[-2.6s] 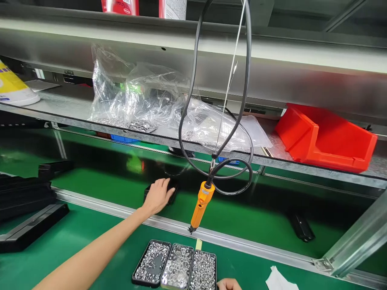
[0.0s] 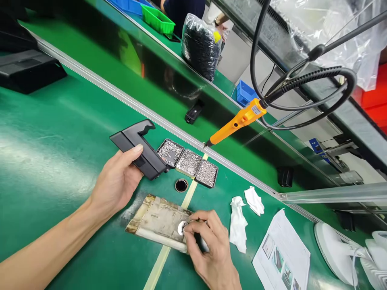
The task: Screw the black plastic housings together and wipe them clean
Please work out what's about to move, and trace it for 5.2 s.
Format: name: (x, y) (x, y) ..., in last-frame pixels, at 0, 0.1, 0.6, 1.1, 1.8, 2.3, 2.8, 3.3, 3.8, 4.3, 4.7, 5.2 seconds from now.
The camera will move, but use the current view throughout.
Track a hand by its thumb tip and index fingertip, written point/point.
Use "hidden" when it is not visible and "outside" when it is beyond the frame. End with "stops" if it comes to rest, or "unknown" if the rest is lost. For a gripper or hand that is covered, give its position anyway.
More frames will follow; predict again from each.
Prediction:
black plastic housing: (140, 150) (139, 149) (139, 149) (139, 149) (172, 194) (197, 228) (181, 230) (178, 230) (179, 229) (182, 228) stops
small silver screw: (185, 226) (184, 226) (185, 225) (186, 225) (185, 234) hidden hidden hidden hidden hidden hidden hidden
right hand: (191, 232)/(186, 232) (191, 231)/(186, 230) (193, 237)/(185, 227) (196, 236)/(187, 228) (213, 232)/(211, 220) (214, 257)/(233, 216) (194, 253)/(207, 226) (194, 250)/(203, 223) (203, 258)/(209, 225) (227, 239)/(213, 213) (227, 197)/(212, 192) (223, 196)/(210, 192)

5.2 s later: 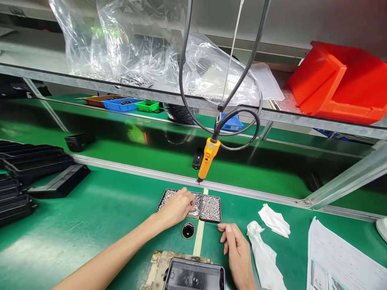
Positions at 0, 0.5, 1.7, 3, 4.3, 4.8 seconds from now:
orange electric screwdriver: (208, 159) (208, 159) (208, 159) (208, 159) (225, 175) (227, 187)
small metal washer: hidden (193, 201) (188, 272) (195, 279) stops
left hand: (196, 207)/(192, 206) (197, 201)/(194, 204) (169, 286)/(189, 276) (148, 227)/(160, 226) (173, 198)/(173, 206) (181, 232)/(184, 232)
right hand: (229, 227)/(219, 228) (227, 227)/(217, 229) (225, 227)/(216, 231) (229, 226)/(218, 229) (213, 176)/(215, 167) (212, 180)/(211, 189)

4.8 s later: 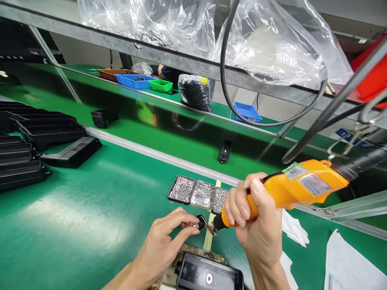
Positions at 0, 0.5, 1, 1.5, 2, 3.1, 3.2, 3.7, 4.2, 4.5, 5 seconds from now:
black plastic housing: (210, 275) (210, 275) (210, 275) (210, 275) (210, 275) (208, 280) (208, 281) (205, 276) (204, 276) (202, 275) (209, 282)
orange electric screwdriver: (281, 193) (277, 201) (266, 207) (260, 205) (253, 203) (240, 189) (234, 187) (226, 192) (226, 193) (229, 193) (273, 232)
left hand: (195, 226)/(199, 227) (195, 233)/(198, 227) (193, 232)/(200, 236) (190, 234)/(197, 231) (191, 238)/(199, 228) outside/(198, 254) outside/(201, 255) (193, 282)/(199, 250) (191, 282)/(199, 253) (191, 276)/(199, 247) outside/(201, 257)
right hand: (253, 178)/(249, 190) (245, 189)/(241, 201) (231, 192)/(227, 205) (227, 193)/(222, 206) (224, 192)/(223, 204) (221, 180)/(219, 190) (217, 180)/(217, 190) (206, 186)/(209, 196) (205, 189)/(208, 196) (208, 187)/(210, 195) (270, 211)/(253, 221)

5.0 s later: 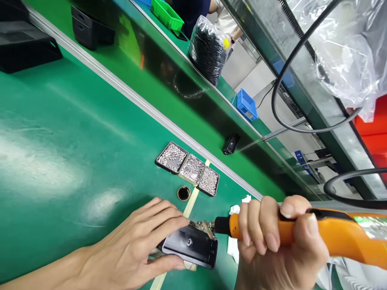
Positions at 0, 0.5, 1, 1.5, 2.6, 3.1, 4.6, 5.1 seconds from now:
black plastic housing: (189, 244) (188, 250) (186, 247) (185, 242) (236, 261) (218, 226) (208, 223) (212, 227)
orange electric screwdriver: (308, 231) hidden hidden hidden (270, 146) stops
long white wiping cloth: (233, 238) (233, 238) (233, 238) (233, 238) (239, 235) (208, 208) (187, 212) (186, 216)
left hand: (179, 253)/(191, 226) (182, 252)/(193, 228) (182, 254)/(193, 228) (180, 254)/(192, 227) (208, 228)/(208, 202) (198, 190)/(201, 190) (186, 189)/(192, 191) (189, 193)/(194, 197)
right hand: (303, 211)/(289, 217) (274, 248)/(262, 250) (267, 263)/(256, 260) (247, 282)/(240, 287) (251, 224)/(248, 214) (230, 242)/(221, 229) (205, 233)/(199, 223) (217, 235)/(201, 235)

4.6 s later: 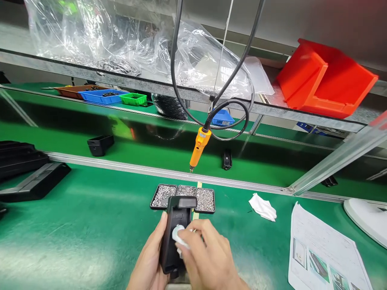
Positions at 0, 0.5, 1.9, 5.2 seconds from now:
black plastic housing: (178, 234) (177, 235) (176, 235) (136, 145)
long white wiping cloth: (180, 237) (177, 239) (202, 244) hidden
left hand: (172, 217)/(182, 217) (172, 219)/(184, 221) (173, 217)/(187, 216) (144, 145)/(139, 138)
right hand: (184, 245)/(178, 238) (185, 240)/(183, 248) (206, 224)/(198, 233) unknown

